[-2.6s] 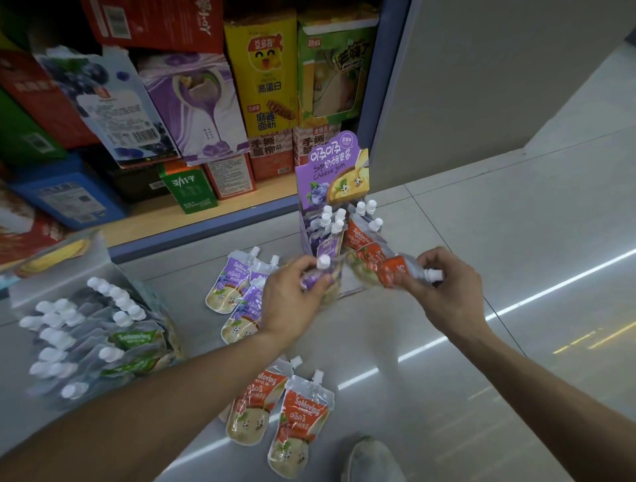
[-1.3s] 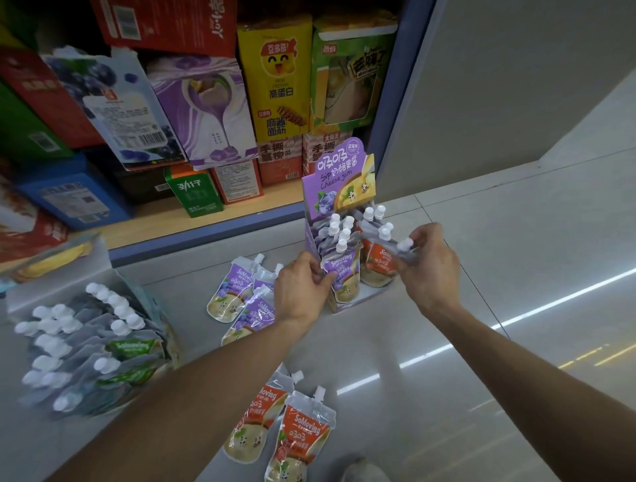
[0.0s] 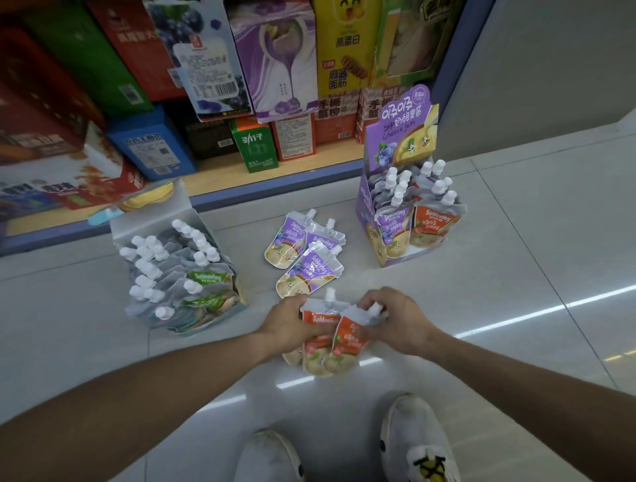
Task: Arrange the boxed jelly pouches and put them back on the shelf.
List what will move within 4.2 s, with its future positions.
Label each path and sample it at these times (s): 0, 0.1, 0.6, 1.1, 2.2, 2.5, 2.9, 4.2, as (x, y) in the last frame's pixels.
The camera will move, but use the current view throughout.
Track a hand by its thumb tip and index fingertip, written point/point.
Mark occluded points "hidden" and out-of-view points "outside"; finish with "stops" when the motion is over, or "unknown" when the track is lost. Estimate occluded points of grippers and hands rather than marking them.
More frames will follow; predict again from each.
bunch of orange jelly pouches: (333, 338) (339, 326) (380, 289) (404, 280) (433, 221) (430, 223) (433, 224) (436, 216)
left hand: (336, 328)/(324, 314) (345, 309)/(342, 301) (360, 244)/(361, 256) (377, 251)/(382, 256) (425, 239)/(413, 213) (419, 245)/(415, 215) (421, 237)/(414, 214) (416, 246)/(412, 234)
right hand: (358, 336)/(361, 315) (362, 318)/(371, 298) (405, 286)/(402, 273) (433, 276)/(419, 268) (437, 230)/(458, 205) (440, 233)/(451, 219) (445, 227)/(453, 212) (457, 215)/(477, 198)

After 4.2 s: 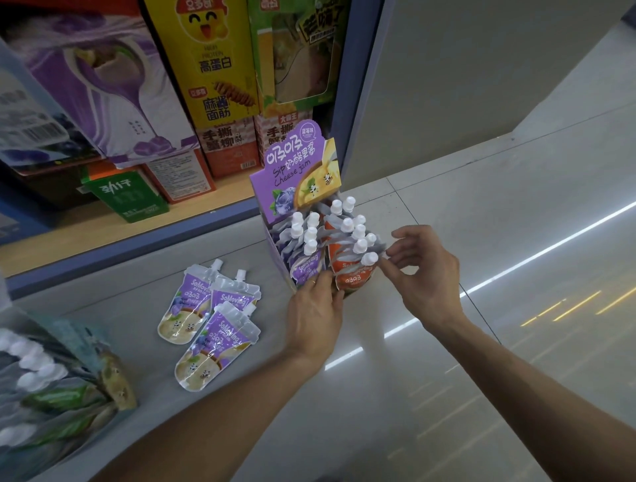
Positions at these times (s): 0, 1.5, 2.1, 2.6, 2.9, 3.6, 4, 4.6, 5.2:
purple jelly pouch display box: (312, 219) (312, 219) (312, 219) (312, 219) (312, 219) (312, 219) (315, 226) (317, 231) (299, 228)
bunch of purple jelly pouches: (212, 323) (232, 364) (309, 306) (310, 296) (300, 310) (301, 296) (288, 300) stops
left hand: (338, 294)/(332, 281) (258, 365)/(236, 336) (327, 293)/(310, 266) (310, 300)/(298, 288) (324, 304)/(294, 278) (343, 286)/(275, 246) (336, 287)/(262, 237) (340, 322)/(264, 262) (315, 328)/(276, 271)
right hand: (374, 262)/(392, 241) (260, 359)/(268, 329) (340, 282)/(334, 259) (337, 288)/(328, 276) (331, 298)/(337, 267) (352, 285)/(377, 257) (363, 272)/(375, 253) (362, 311)/(373, 249) (340, 318)/(342, 286)

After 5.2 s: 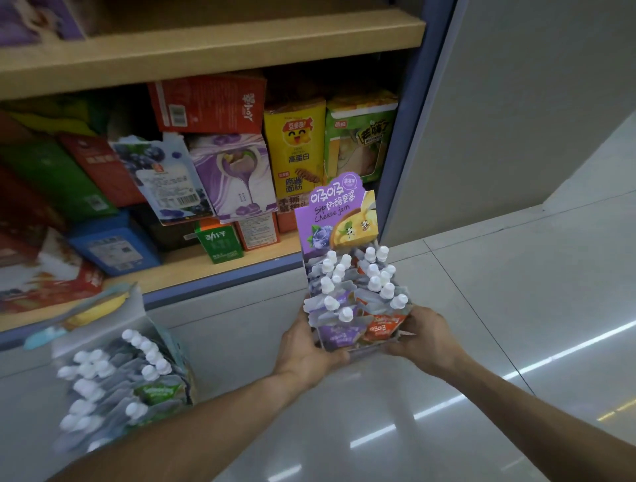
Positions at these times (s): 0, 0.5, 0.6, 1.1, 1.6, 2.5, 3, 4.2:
purple jelly pouch display box: (350, 273) (357, 94) outside outside outside outside outside outside
left hand: (360, 357)/(329, 307) (319, 257)/(284, 165) (313, 167)/(274, 56) outside outside outside (1, 205)/outside (138, 454)/(106, 412)
right hand: (380, 353)/(383, 325) (413, 278)/(427, 224) (446, 185)/(455, 131) outside outside outside (59, 220)/(68, 156) (174, 433)/(170, 355)

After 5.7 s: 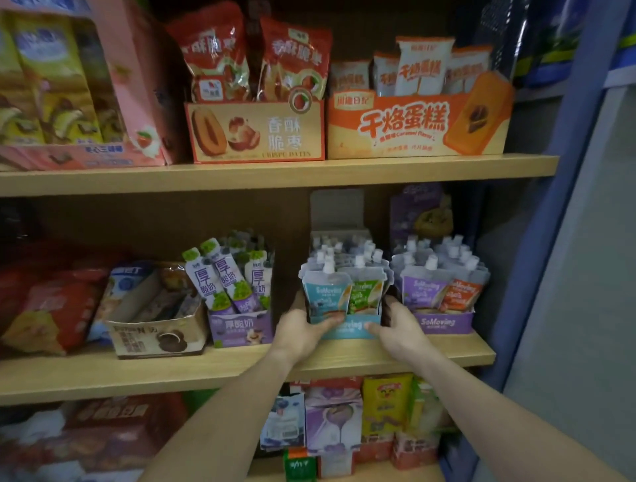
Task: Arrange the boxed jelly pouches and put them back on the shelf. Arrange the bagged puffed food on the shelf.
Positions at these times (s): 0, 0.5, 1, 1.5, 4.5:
left hand: (343, 318)/(320, 296) (230, 305)/(219, 294) (214, 291)/(202, 279) (210, 298)/(201, 295) unknown
right hand: (362, 324)/(374, 300) (286, 325)/(291, 316) (249, 294)/(253, 289) (260, 305)/(259, 299) unknown

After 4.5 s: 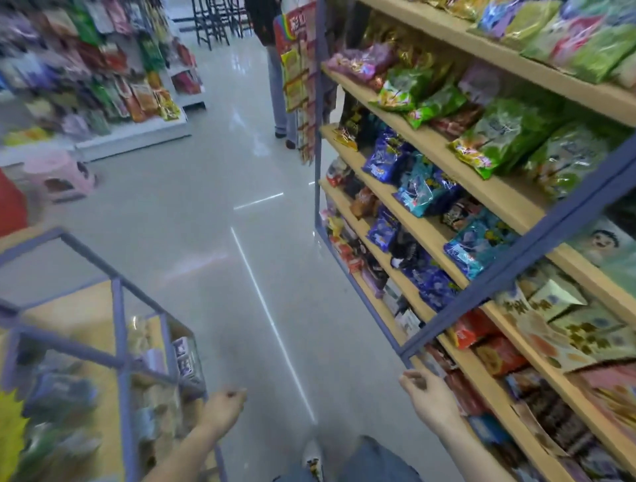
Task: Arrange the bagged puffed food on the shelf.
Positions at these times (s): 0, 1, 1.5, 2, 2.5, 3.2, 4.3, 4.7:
green puffed snack bag: (566, 159) (566, 159) (566, 159) (540, 173) (560, 177) (575, 186) stops
green puffed snack bag: (402, 89) (402, 89) (402, 89) (402, 89) (402, 89) (402, 89) (471, 138) (505, 153)
green puffed snack bag: (437, 104) (437, 104) (437, 104) (437, 104) (437, 104) (435, 100) (491, 116) (494, 133)
left hand: (247, 394)/(244, 410) (359, 121)/(354, 133) (463, 121)/(462, 118) (497, 139)/(496, 140) (481, 133)/(482, 135) (399, 95)/(399, 84) (454, 137)/(458, 116) (442, 118)/(436, 120)
right hand: (398, 374)/(402, 379) (403, 139)/(408, 142) (481, 129)/(507, 140) (526, 167)/(561, 161) (525, 162)/(550, 166) (426, 98)/(434, 104) (463, 123)/(493, 140) (496, 136)/(522, 153)

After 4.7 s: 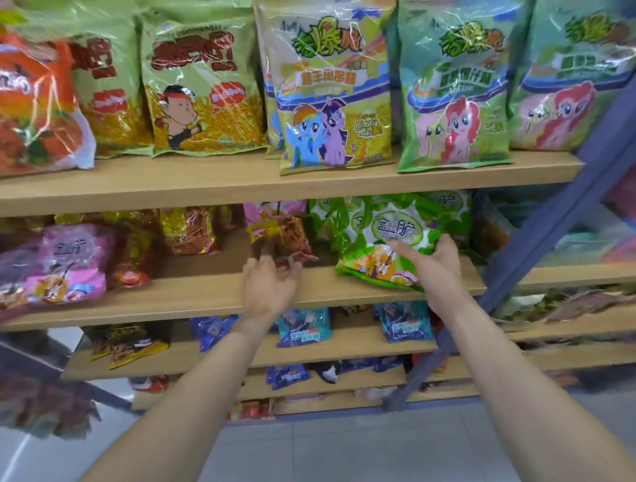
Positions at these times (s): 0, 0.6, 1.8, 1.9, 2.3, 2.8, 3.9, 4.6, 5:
green puffed snack bag: (393, 241) (426, 242) (424, 231) stops
green puffed snack bag: (350, 227) (358, 229) (363, 232) stops
small yellow and red snack packet: (281, 240) (270, 240) (270, 240) (270, 240) (252, 239) (130, 232) outside stops
pink puffed snack bag: (70, 263) (70, 263) (70, 263) (70, 263) (70, 263) (66, 256) (66, 269) outside (94, 284)
pink puffed snack bag: (15, 280) (15, 280) (15, 280) (15, 280) (15, 280) (15, 280) (19, 264) outside (99, 237)
left hand: (293, 259)/(278, 261) (370, 275)/(375, 244) (163, 285)/(156, 265) (145, 290)/(138, 264) (130, 285)/(111, 254) (120, 292)/(102, 242) (23, 270)/(17, 279) outside (27, 281)/(21, 268)
right hand: (390, 242)/(413, 232) (434, 242)/(449, 230) (189, 264)/(204, 253) (195, 253)/(217, 255) (236, 261)/(267, 266) (132, 242)/(186, 215) (55, 277)/(109, 260) (9, 260)/(85, 255) (83, 287)/(125, 264)

